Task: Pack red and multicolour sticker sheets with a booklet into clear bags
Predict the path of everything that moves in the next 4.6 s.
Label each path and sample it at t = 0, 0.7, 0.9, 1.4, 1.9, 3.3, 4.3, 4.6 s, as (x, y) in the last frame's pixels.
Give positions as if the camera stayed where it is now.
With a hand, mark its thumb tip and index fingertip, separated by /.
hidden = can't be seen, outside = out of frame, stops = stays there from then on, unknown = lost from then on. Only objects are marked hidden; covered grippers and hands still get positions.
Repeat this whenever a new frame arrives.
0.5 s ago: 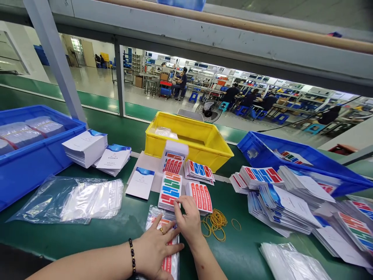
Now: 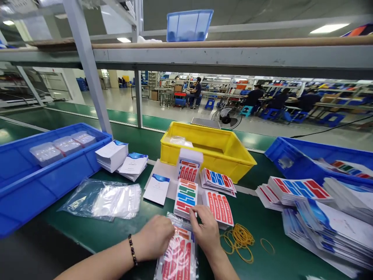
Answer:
empty clear plastic bag: hidden (118, 199) (121, 200) (158, 227) (167, 227) (176, 243) (180, 241) hidden
white and blue booklet: (157, 189) (157, 189) (157, 189) (157, 189) (157, 189) (157, 189) (176, 208) (179, 243)
left hand: (171, 236)/(174, 235) (130, 202)/(125, 206) (126, 205)/(123, 208) (169, 219)/(167, 227) (180, 207)/(174, 217) (175, 227)/(173, 232) (163, 194)/(184, 211) (175, 239)/(185, 235)
right hand: (191, 210)/(189, 213) (187, 214)/(184, 218) (187, 214)/(184, 218) (178, 221)/(173, 213) (179, 221)/(173, 207) (190, 220)/(192, 229) (185, 211)/(174, 205) (198, 199)/(193, 199)

